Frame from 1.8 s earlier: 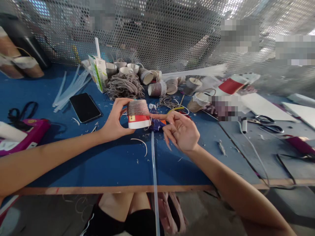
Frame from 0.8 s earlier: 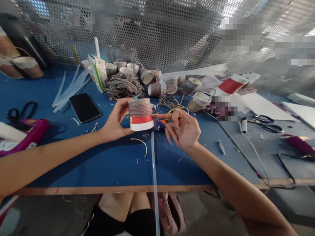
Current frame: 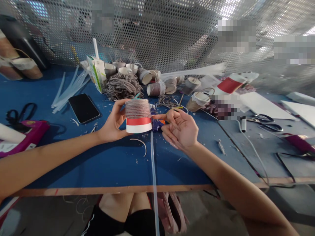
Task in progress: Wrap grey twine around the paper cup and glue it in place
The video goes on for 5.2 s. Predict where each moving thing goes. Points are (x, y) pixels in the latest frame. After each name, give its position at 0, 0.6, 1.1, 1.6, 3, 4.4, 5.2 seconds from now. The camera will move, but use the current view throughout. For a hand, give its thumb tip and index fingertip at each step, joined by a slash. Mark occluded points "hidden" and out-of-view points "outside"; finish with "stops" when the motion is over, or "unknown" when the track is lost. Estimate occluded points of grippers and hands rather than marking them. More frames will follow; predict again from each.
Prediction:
red and white paper cup wrapped in grey twine: (138, 116) (143, 123) (143, 119) (141, 114) (131, 104) stops
blue hot glue gun: (157, 123) (157, 123) (157, 123) (157, 123) (173, 108) (167, 122) (168, 119)
crumpled white tissue scrap: hidden hidden hidden hidden (157, 113) (145, 137) (145, 137)
left hand: (136, 135)/(131, 103) (138, 145)/(139, 105) (141, 133)/(140, 104) (139, 129)/(134, 103) (135, 119)/(122, 96) (133, 118)/(125, 96) (136, 118)/(124, 96)
right hand: (177, 109)/(176, 123) (150, 144)/(162, 108) (150, 137)/(159, 111) (161, 132)/(164, 128) (164, 114)/(164, 116) (160, 126)/(166, 129) (161, 122)/(169, 125)

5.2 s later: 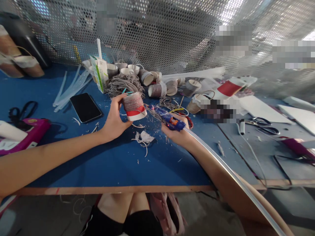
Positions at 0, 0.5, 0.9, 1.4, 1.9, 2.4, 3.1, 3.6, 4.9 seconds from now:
red and white paper cup wrapped in grey twine: (134, 107) (134, 106) (134, 106) (137, 109) (137, 109) (128, 102) (125, 99) (130, 102) (138, 107)
blue hot glue gun: (170, 120) (163, 117) (160, 120) stops
crumpled white tissue scrap: (146, 138) (146, 138) (146, 138) (146, 138) (146, 138) (146, 135) (150, 80) (141, 93) (141, 93)
left hand: (137, 119)/(126, 96) (137, 119)/(124, 96) (137, 119)/(126, 97) (133, 121)/(129, 99) (139, 122)/(130, 99) (134, 114)/(119, 96) (129, 112)/(115, 95) (132, 114)/(120, 95) (140, 124)/(131, 97)
right hand: (162, 123)/(170, 127) (161, 130)/(163, 118) (172, 128)/(173, 107) (162, 140)/(148, 131) (182, 100)/(165, 114) (149, 139)/(149, 136) (155, 75)/(153, 72) (166, 57)/(167, 71) (176, 98)/(170, 112)

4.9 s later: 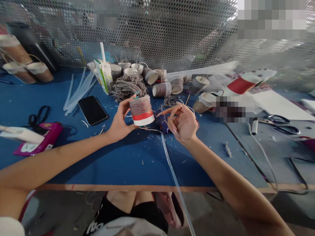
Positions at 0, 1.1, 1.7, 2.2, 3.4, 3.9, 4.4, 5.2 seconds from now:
red and white paper cup wrapped in grey twine: (142, 111) (141, 111) (144, 113) (142, 117) stops
tangled bundle of grey twine: (128, 88) (128, 88) (128, 88) (128, 88) (127, 89) (121, 85) (124, 86) hidden
length of grey twine: hidden hidden hidden hidden hidden hidden (131, 95) (121, 70)
left hand: (144, 127)/(135, 101) (141, 128)/(133, 101) (144, 127)/(138, 104) (133, 106)/(128, 96) (127, 99)/(126, 81) (134, 94)/(129, 81) (148, 117)/(155, 104) (114, 92)/(122, 78)
right hand: (180, 102)/(174, 115) (172, 106)/(170, 116) (180, 103)/(182, 108) (166, 101)/(170, 103) (133, 98)/(126, 89) (131, 94)/(132, 95) (130, 91)/(132, 92) unknown

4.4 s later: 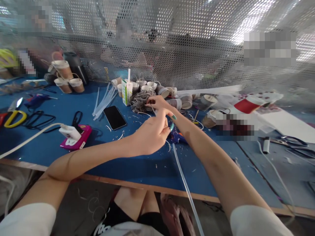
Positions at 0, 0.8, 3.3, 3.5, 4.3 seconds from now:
tangled bundle of grey twine: (141, 100) hidden (155, 105) (154, 105) (150, 103)
length of grey twine: (154, 111) (152, 95) (167, 91) hidden hidden
left hand: (166, 128)/(172, 119) (145, 109)/(151, 100) (152, 102)/(154, 91) (155, 100)/(154, 90) (143, 105)/(142, 95)

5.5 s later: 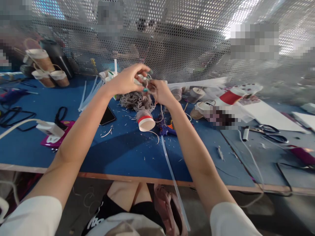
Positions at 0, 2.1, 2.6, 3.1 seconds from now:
length of grey twine: (148, 84) (141, 80) (148, 87) (147, 86)
left hand: (145, 87)/(150, 74) (137, 73)/(140, 79) (146, 87)/(147, 83) (142, 97)/(144, 88)
right hand: (148, 90)/(146, 93) (132, 80)/(139, 90) (148, 70)/(148, 83) (143, 73)/(149, 83)

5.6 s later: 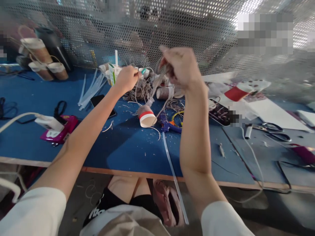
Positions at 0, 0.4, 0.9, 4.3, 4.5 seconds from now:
length of grey twine: (160, 75) (149, 71) (154, 84) hidden hidden
left hand: (140, 74)/(137, 81) (152, 56)/(153, 69) (149, 79)/(157, 65) unknown
right hand: (161, 46)/(164, 68) (139, 72)/(139, 85) (146, 80)/(151, 81) (145, 66)/(135, 88) (153, 65)/(136, 87)

